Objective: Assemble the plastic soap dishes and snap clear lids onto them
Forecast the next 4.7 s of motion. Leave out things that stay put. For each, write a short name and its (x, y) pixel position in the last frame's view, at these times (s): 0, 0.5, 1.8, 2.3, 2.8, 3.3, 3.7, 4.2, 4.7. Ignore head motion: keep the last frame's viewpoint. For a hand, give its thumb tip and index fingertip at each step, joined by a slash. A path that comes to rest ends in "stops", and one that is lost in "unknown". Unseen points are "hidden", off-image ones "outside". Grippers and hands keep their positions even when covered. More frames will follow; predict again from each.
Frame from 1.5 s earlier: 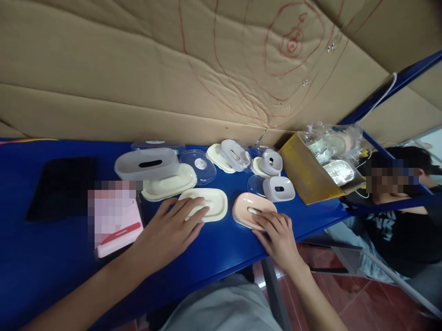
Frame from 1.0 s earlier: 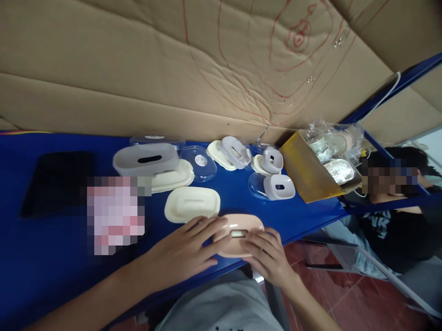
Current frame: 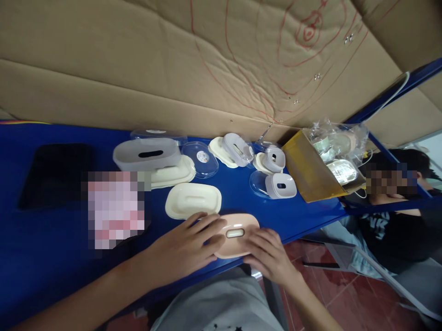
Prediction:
pink slotted soap tray: (235, 234) (232, 236) (225, 241) (244, 211) (257, 183) stops
gray slotted soap tray: (147, 154) (147, 154) (147, 154) (147, 154) (147, 154) (147, 154) (148, 153) (191, 183) (226, 215)
cream soap dish base: (193, 200) (193, 200) (193, 200) (198, 197) (206, 207) (201, 198) (199, 204) (217, 216) (226, 215)
clear lid with sticker: (260, 183) (260, 183) (226, 237) (245, 208) (259, 180) stops
clear lid with sticker: (201, 159) (201, 159) (201, 159) (201, 159) (201, 159) (210, 165) stops
left hand: (218, 253)/(224, 241) (214, 254)/(219, 243) (217, 255)/(226, 221) (208, 234)/(211, 210) (195, 229)/(211, 224) (192, 214)/(194, 216) (153, 176)/(156, 158) (182, 203)/(188, 196) (212, 237)/(222, 231)
right hand: (252, 252)/(246, 241) (285, 201)/(283, 192) (224, 267)/(225, 219) (238, 226)/(248, 195) (197, 180)/(197, 159) (223, 181)/(217, 176) (194, 216)/(192, 201) (219, 235)/(212, 215) (242, 234)/(235, 221)

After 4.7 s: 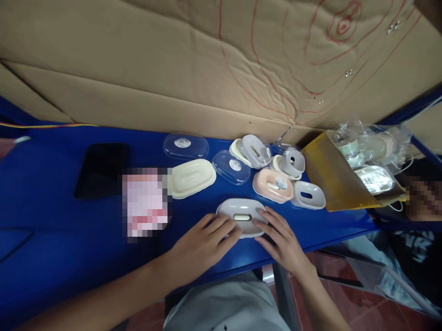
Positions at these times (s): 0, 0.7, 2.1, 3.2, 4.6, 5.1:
gray slotted soap tray: (242, 217) (220, 214) (223, 219) (218, 170) stops
gray slotted soap tray: (256, 151) (256, 151) (256, 151) (251, 148) (235, 222) (232, 225)
cream soap dish base: (242, 217) (221, 213) hidden hidden hidden hidden
cream soap dish base: (191, 178) (191, 178) (191, 178) (215, 211) (233, 223) (229, 226)
clear lid with sticker: (231, 167) (231, 172) (223, 217) (219, 166) stops
left hand: (228, 238)/(238, 233) (209, 229)/(216, 219) (217, 235)/(227, 201) (208, 222)/(210, 225) (225, 242)/(233, 214) (216, 239)/(230, 217)
right hand: (258, 238)/(251, 224) (231, 191)/(235, 174) (245, 233)/(235, 211) (252, 160)/(252, 157) (247, 245)/(236, 234) (189, 159)/(179, 142)

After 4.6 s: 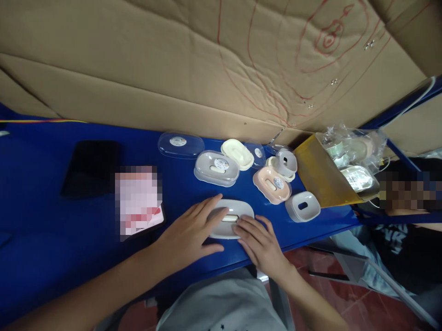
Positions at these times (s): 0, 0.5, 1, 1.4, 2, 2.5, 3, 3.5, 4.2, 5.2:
gray slotted soap tray: (231, 219) (228, 221) (224, 213) (232, 226) (231, 228) (228, 226) (206, 193) (202, 191) (196, 186) (196, 186)
gray slotted soap tray: (303, 207) (303, 207) (303, 207) (303, 207) (303, 207) (303, 207) (303, 207) (303, 207) (303, 207) (242, 223)
cream soap dish base: (230, 219) (228, 220) (223, 212) hidden hidden hidden hidden hidden hidden hidden
cream soap dish base: (237, 154) (237, 154) (237, 154) (237, 154) (237, 154) (237, 154) (238, 153) (241, 151) (231, 217) hidden
clear lid with sticker: (181, 144) (179, 144) (207, 169) (232, 223) (231, 225) (228, 223) (205, 189) (202, 188) (196, 182) (196, 182)
left hand: (221, 239)/(229, 212) (212, 237)/(226, 214) (210, 231)/(215, 192) (217, 243)/(225, 198) (215, 246)/(227, 203) (215, 241)/(232, 208) (189, 205)/(200, 180) (201, 206)/(217, 193) (221, 231)/(218, 196) (224, 242)/(220, 206)
right hand: (243, 241)/(232, 231) (184, 158)/(175, 141) (208, 192)/(203, 162) (237, 244)/(230, 220) (234, 249)/(229, 224) (230, 256)/(227, 221) (241, 167)/(242, 150) (242, 163)/(243, 159) (238, 245)/(232, 237) (231, 248)/(224, 234)

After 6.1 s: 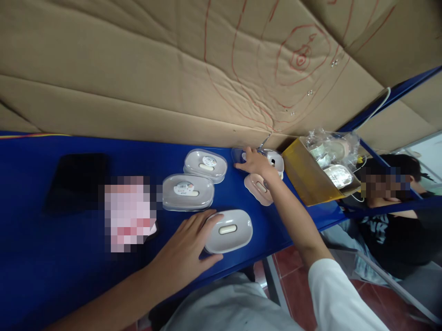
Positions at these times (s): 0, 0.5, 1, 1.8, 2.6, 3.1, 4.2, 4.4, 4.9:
gray slotted soap tray: (228, 231) (229, 234) (227, 237) (224, 183) stops
gray slotted soap tray: (275, 162) (275, 162) (275, 162) (275, 163) (228, 236) (221, 222) (228, 231) (228, 229) (224, 220)
cream soap dish base: (281, 174) (281, 174) (281, 174) (281, 174) (281, 174) (278, 178) (231, 223) (230, 221) (228, 216)
clear lid with sticker: (241, 156) (232, 224) (229, 234) (225, 180) stops
left hand: (214, 248)/(224, 219) (215, 255)/(217, 203) (215, 256)/(227, 213) (204, 219)/(206, 211) (210, 254)/(230, 236) (210, 240)/(222, 216) (220, 253)/(223, 229) (220, 251)/(223, 226) (205, 236)/(218, 215)
right hand: (234, 165)/(244, 152) (252, 249)/(240, 218) (231, 263)/(225, 250) (281, 176)/(273, 169) (261, 227)/(248, 228) (280, 188)/(280, 179) (241, 245)/(234, 223) (245, 244)/(238, 221) (266, 172)/(267, 158)

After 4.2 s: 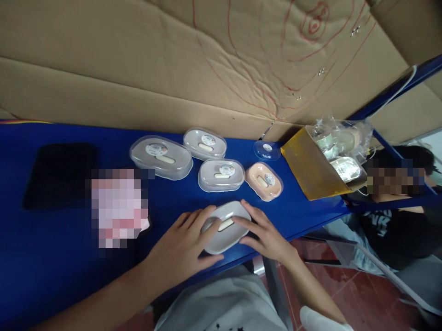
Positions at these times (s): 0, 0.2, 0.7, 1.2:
gray slotted soap tray: (225, 226) (225, 224) (221, 216) (220, 217)
cream soap dish base: (226, 223) (226, 221) (221, 214) (222, 214)
clear lid with sticker: (267, 150) (267, 150) (270, 153) (256, 182)
left hand: (217, 248)/(221, 224) (217, 246)/(220, 221) (201, 231)/(214, 210) (204, 234)/(213, 199)
right hand: (239, 240)/(232, 218) (243, 239)/(236, 216) (267, 163)/(269, 149) (259, 201)/(260, 177)

